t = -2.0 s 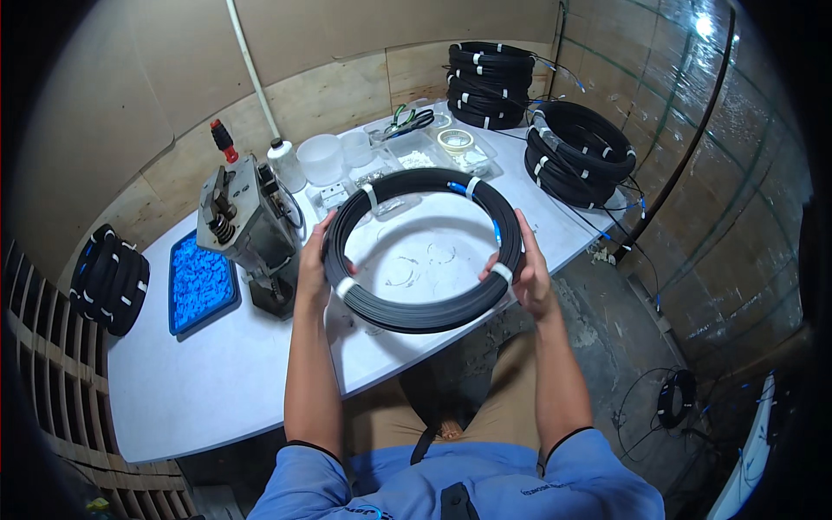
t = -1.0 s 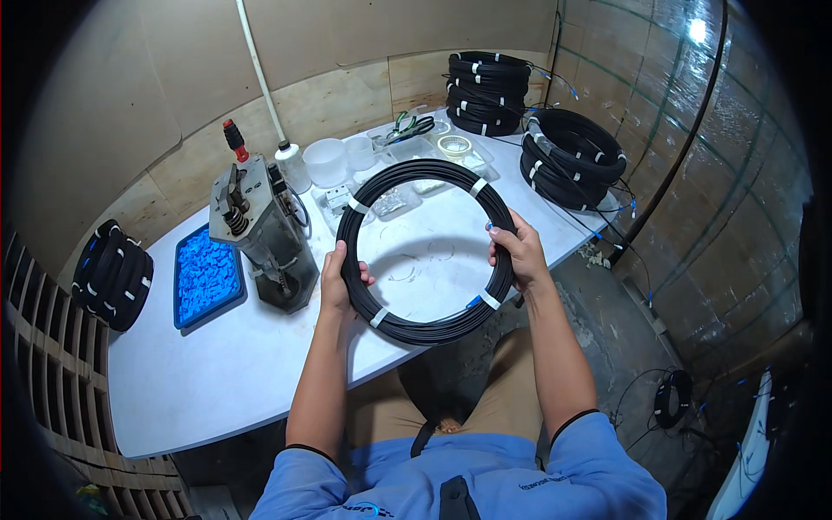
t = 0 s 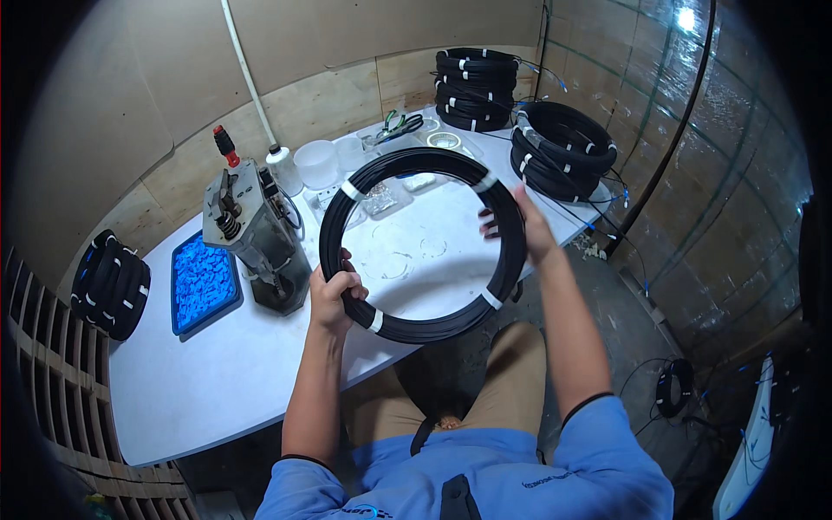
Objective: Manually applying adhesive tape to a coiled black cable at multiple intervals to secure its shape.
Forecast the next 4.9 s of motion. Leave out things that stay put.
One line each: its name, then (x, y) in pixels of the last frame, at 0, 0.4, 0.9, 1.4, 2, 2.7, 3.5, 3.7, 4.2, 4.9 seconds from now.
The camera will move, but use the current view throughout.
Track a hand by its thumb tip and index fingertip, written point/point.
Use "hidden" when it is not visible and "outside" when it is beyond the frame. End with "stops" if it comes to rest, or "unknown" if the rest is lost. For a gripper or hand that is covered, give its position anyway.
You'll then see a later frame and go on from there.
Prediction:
black cable coil with white tape: (422, 244) (409, 246) (415, 252) (419, 260) (412, 215) (420, 237) (423, 255) (418, 264) (414, 235) (417, 249)
left hand: (351, 275)/(348, 255) (346, 279)/(342, 265) (356, 284)/(352, 267) (336, 260)/(325, 233) (337, 258)/(332, 275) (345, 245)/(348, 250) (317, 242)/(323, 220) (288, 238)/(325, 233) (333, 262)/(328, 268) (326, 241)/(336, 252)
right hand: (516, 182)/(480, 195) (469, 244)/(479, 232) (483, 241)/(496, 214) (507, 228)/(513, 202) (497, 236)/(502, 210) (503, 222)/(500, 222) (522, 222)/(515, 199) (531, 254)/(506, 208) (499, 241)/(497, 241) (488, 242)/(497, 197)

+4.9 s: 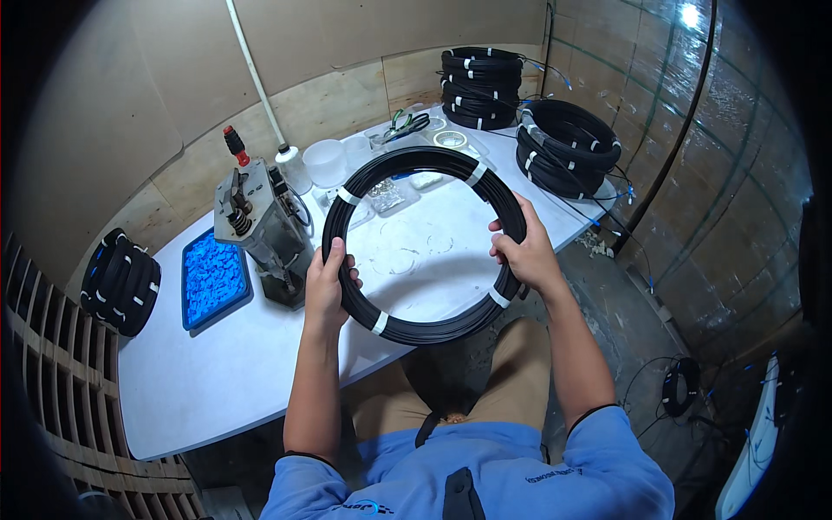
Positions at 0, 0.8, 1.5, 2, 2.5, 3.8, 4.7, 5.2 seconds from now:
black cable coil with white tape: (424, 244) (426, 258) (418, 235) (421, 250) (428, 260) (439, 231) (430, 250) (432, 263)
left hand: (335, 236)/(344, 247) (344, 248)/(339, 241) (300, 256)/(332, 246) (330, 241)/(349, 252) (367, 255)/(356, 267) (374, 273)/(364, 258) (361, 252)/(353, 244) (366, 260)/(355, 239)
right hand: (492, 237)/(502, 193) (503, 229)/(508, 204) (533, 218)/(508, 240) (524, 219)/(500, 235) (493, 243)/(495, 238) (538, 204)/(517, 207) (508, 270)/(508, 240) (504, 257)/(504, 251)

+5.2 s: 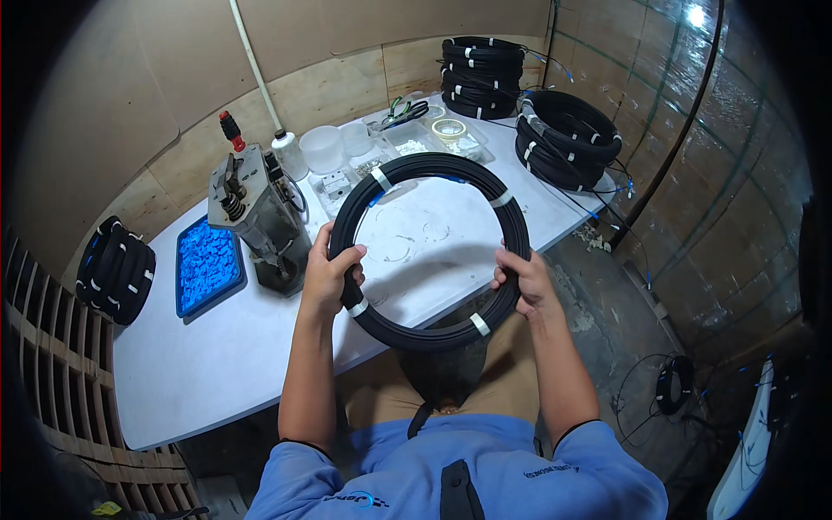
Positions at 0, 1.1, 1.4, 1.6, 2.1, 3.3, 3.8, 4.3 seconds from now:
black cable coil with white tape: (429, 251) (418, 243) (422, 242) (421, 247) (429, 271) (432, 261) (438, 224) (439, 225)
left hand: (362, 246)/(351, 226) (343, 254)/(337, 228) (351, 253)/(345, 231) (346, 250)/(336, 222) (299, 217)/(345, 226) (337, 245)/(348, 230) (362, 283)/(348, 245) (323, 259)/(350, 225)
right hand: (502, 247)/(503, 241) (505, 237)/(496, 211) (508, 235)/(503, 204) (514, 228)/(508, 207) (552, 268)/(516, 204) (535, 214)/(520, 202) (512, 223)/(514, 219) (526, 189)/(518, 167)

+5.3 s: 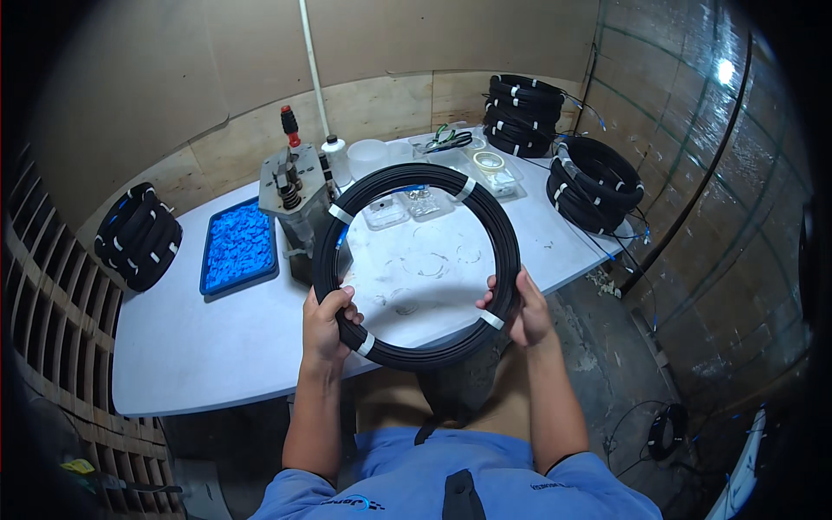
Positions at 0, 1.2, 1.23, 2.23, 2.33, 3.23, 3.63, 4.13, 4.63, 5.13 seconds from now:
black cable coil with white tape: (416, 266) (367, 321) (360, 328) (155, 350) (148, 346) (147, 345) (146, 347) stops
left hand: (347, 288)/(340, 280) (309, 369)/(294, 361) (302, 376)/(285, 368) (142, 394)/(124, 389) (135, 386)/(118, 380) (125, 375)/(118, 378) stops
right hand: (525, 267)/(503, 263) (446, 283)/(431, 265) (439, 288)/(424, 269) (175, 311)/(177, 289) (167, 308)/(170, 287) (159, 307)/(164, 292) (159, 308)/(159, 292) stops

